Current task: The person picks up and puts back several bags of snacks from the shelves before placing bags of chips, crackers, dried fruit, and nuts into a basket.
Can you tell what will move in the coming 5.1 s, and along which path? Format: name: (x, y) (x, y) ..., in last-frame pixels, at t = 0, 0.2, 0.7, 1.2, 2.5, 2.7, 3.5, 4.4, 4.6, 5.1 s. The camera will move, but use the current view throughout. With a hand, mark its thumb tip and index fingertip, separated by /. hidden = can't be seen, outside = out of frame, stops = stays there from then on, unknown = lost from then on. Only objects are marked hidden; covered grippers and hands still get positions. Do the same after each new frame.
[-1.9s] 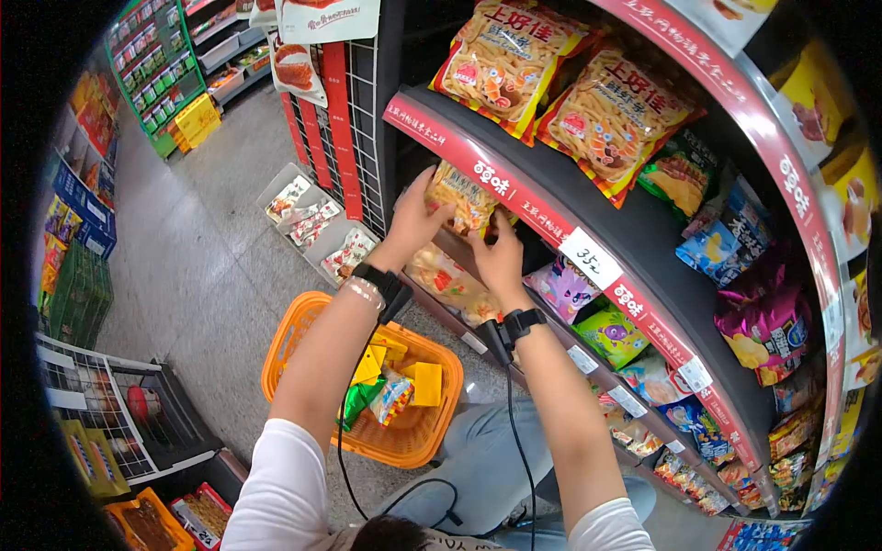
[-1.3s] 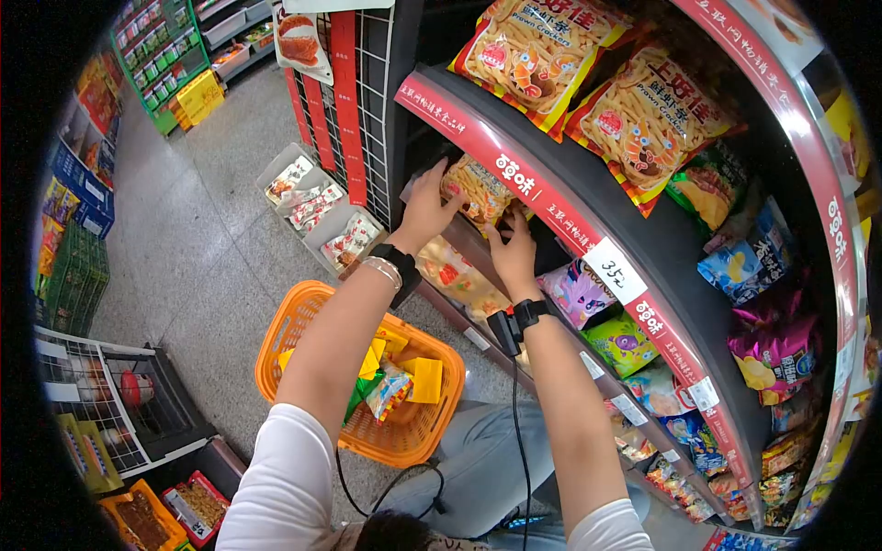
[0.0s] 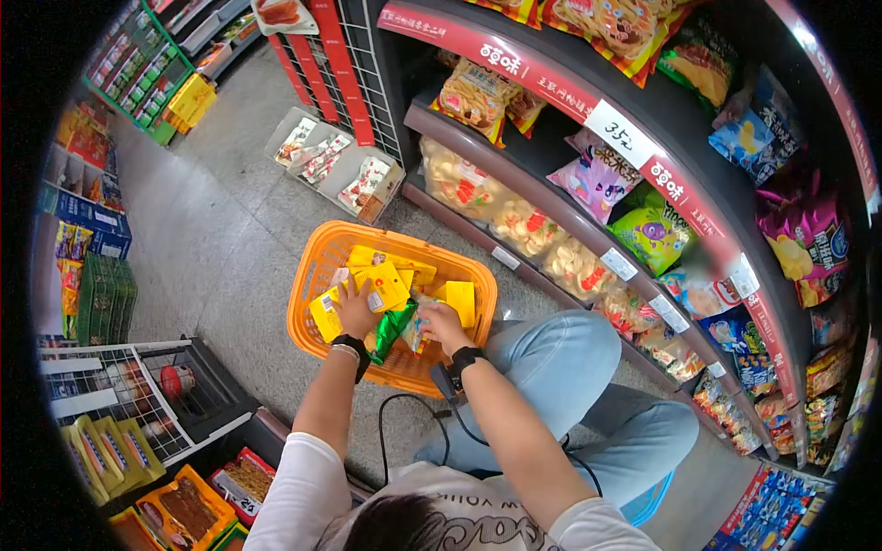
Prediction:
red and yellow prawn cracker bag: (475, 96) (475, 96) (475, 96) (475, 96) (475, 96) (475, 96) (475, 96) (473, 89) (454, 80) (459, 86)
red and yellow prawn cracker bag: (418, 328) (422, 324) (427, 323) (430, 318) (403, 291) (411, 273) (448, 243) (544, 149) (532, 132) (519, 128)
yellow raisin pouch: (358, 299) (360, 300) (389, 289) stops
left hand: (381, 315)/(369, 282) (378, 316)/(373, 287) (415, 339)/(409, 327) (418, 343)/(409, 338) (364, 296)/(364, 292) (368, 263)/(367, 256) (442, 272)/(436, 217) (485, 109)/(447, 60) (469, 96)/(430, 52) (457, 89)/(439, 58)
right hand: (419, 309)/(420, 308) (426, 313)/(426, 310) (445, 316)/(444, 315) (454, 309)/(453, 308) (453, 286)/(453, 278) (445, 286)/(457, 265) (454, 273)/(485, 228) (540, 171)/(579, 155) (537, 152)/(571, 136) (530, 135)/(555, 126)

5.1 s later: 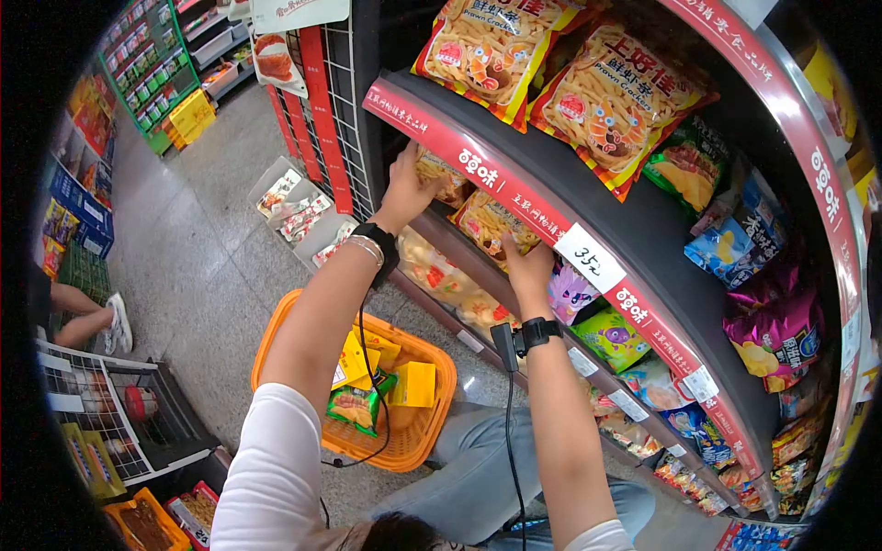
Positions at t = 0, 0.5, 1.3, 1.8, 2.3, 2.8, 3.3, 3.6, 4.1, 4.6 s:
yellow raisin pouch: (353, 362) (353, 362) (353, 362) (322, 369) (320, 364) (309, 380) (355, 361) (358, 354) (397, 376) (575, 487)
left hand: (436, 178)/(423, 142) (413, 153)/(413, 148) (333, 319)/(321, 304) (344, 387)/(320, 355) (341, 383)/(320, 340) (309, 388)/(293, 351) (324, 355)/(342, 335) (347, 353)/(346, 337) (407, 432)/(394, 389) (544, 538)/(551, 493)
right hand: (503, 236)/(530, 226) (502, 238)/(530, 227) (436, 315)/(459, 306) (390, 386)/(396, 379) (381, 383)/(388, 377) (383, 383)/(388, 375) (385, 382)/(390, 364) (382, 383)/(384, 363) (432, 440)/(444, 394) (559, 527)/(583, 488)

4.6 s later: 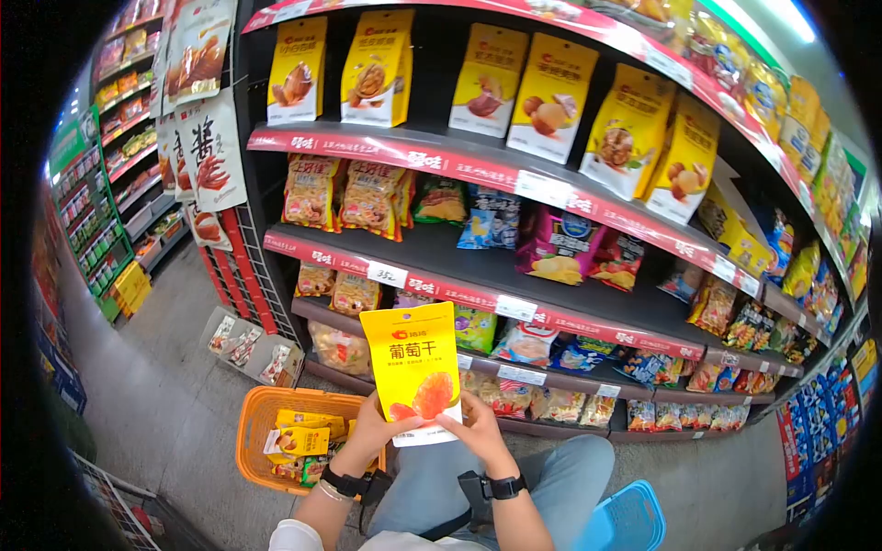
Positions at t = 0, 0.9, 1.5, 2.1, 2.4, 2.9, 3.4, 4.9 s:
yellow raisin pouch: (415, 373) (513, 384) (480, 160) (459, 77) (452, 71) (445, 75) (442, 82) (442, 82)
left hand: (421, 421)/(410, 390) (503, 430)/(491, 394) (454, 221)/(425, 199) (434, 102)/(411, 99) (428, 92)/(409, 84) (414, 101)/(403, 91) (403, 101)/(398, 91) (319, 450)/(311, 440)
right hand: (437, 419)/(444, 391) (513, 434)/(530, 397) (494, 241)/(511, 196) (469, 115)/(489, 106) (462, 103)/(479, 99) (459, 117)/(468, 113) (457, 105)/(470, 102) (335, 427)/(338, 427)

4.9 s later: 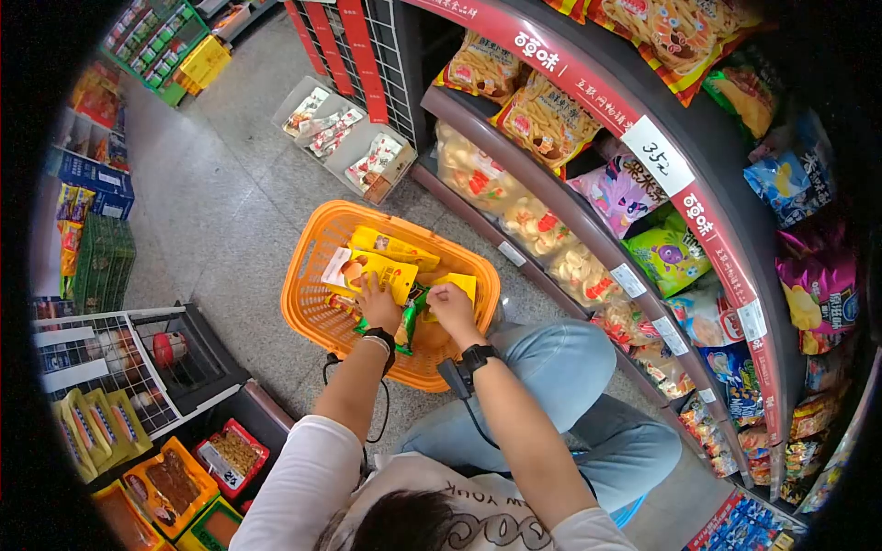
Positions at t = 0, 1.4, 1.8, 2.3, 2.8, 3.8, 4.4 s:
yellow macadamia pouch: (369, 275) (446, 244) (441, 238) (496, 289) (769, 392) hidden hidden
left hand: (394, 301)/(388, 284) (450, 296)/(394, 255) (447, 287)/(399, 258) (464, 337)/(449, 286) (696, 446)/(721, 369) unknown
right hand: (429, 293)/(433, 292) (436, 297)/(462, 276) (441, 331)/(448, 310) (505, 368)/(515, 311) (684, 448)/(720, 397) unknown

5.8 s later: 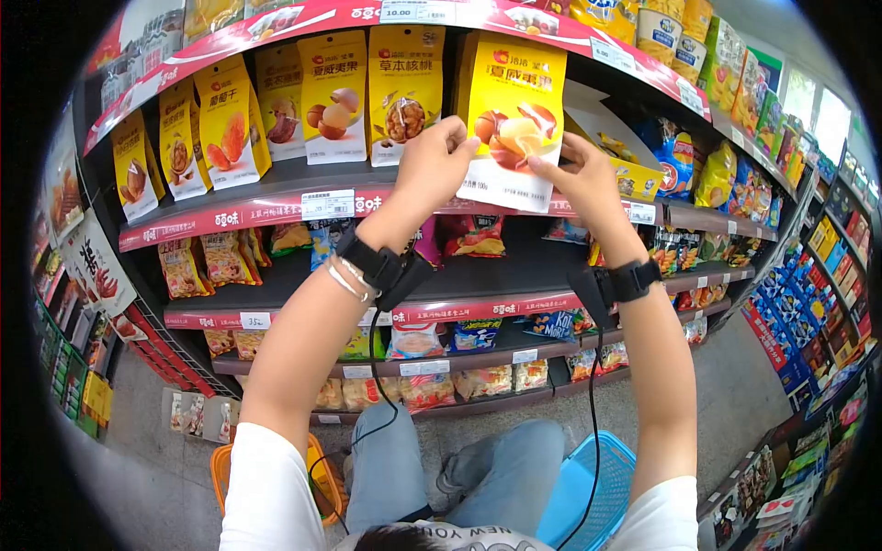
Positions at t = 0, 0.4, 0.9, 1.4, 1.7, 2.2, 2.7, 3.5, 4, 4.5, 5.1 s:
yellow macadamia pouch: (513, 124) (514, 110) (507, 107) stops
yellow garlic pea pouch: (314, 471) (314, 471) (314, 471) (314, 471) (314, 471) (314, 471) (314, 471) (311, 460) (259, 451) stops
left hand: (474, 142)/(459, 147) (481, 126)/(465, 130) (477, 149)/(463, 133) (472, 154)/(458, 148) (442, 147)/(437, 142) (284, 349)/(279, 346) (276, 468)/(275, 470) (313, 468)/(312, 472) (249, 467)/(254, 461) (245, 480)/(252, 469) (235, 461)/(237, 458)
right hand: (531, 164)/(550, 135) (537, 136)/(551, 129) (529, 137)/(544, 129) (524, 149)/(539, 141) (529, 144)/(551, 135) (297, 354)/(299, 348) (275, 455)/(277, 451) (302, 460)/(306, 459) (288, 450)/(298, 475) (279, 441)/(281, 440) (269, 443)/(268, 441)

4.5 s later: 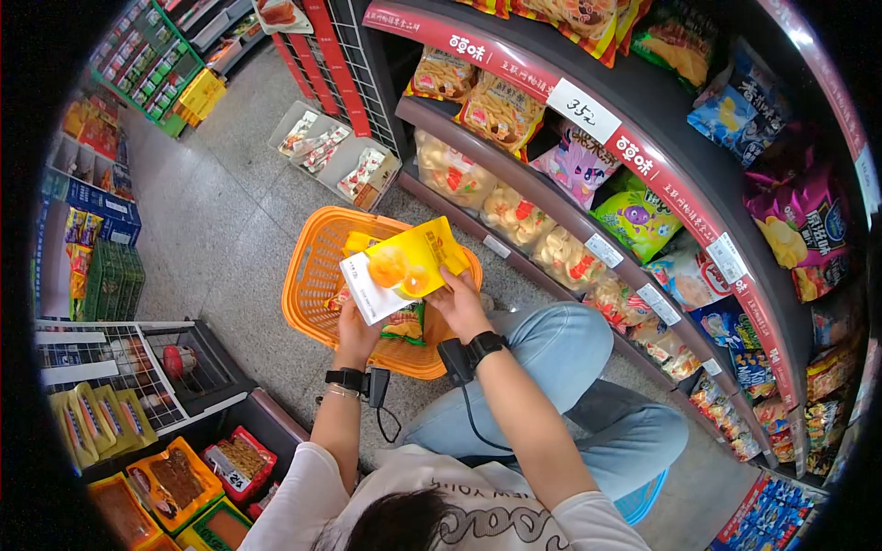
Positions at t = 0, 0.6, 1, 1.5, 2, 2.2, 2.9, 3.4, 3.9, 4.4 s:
yellow garlic pea pouch: (404, 269) (401, 267) (405, 287) (450, 318) (568, 354) (696, 321) hidden hidden hidden hidden
left hand: (353, 290)/(372, 276) (359, 266)/(360, 252) (390, 275)/(384, 256) (428, 285)/(435, 271) (562, 305)/(536, 212) (608, 406)/(637, 296) unknown
right hand: (444, 268)/(444, 262) (429, 264)/(430, 261) (431, 274)/(433, 270) (485, 292)/(487, 282) (539, 374)/(586, 308) (636, 377)/(668, 319) unknown

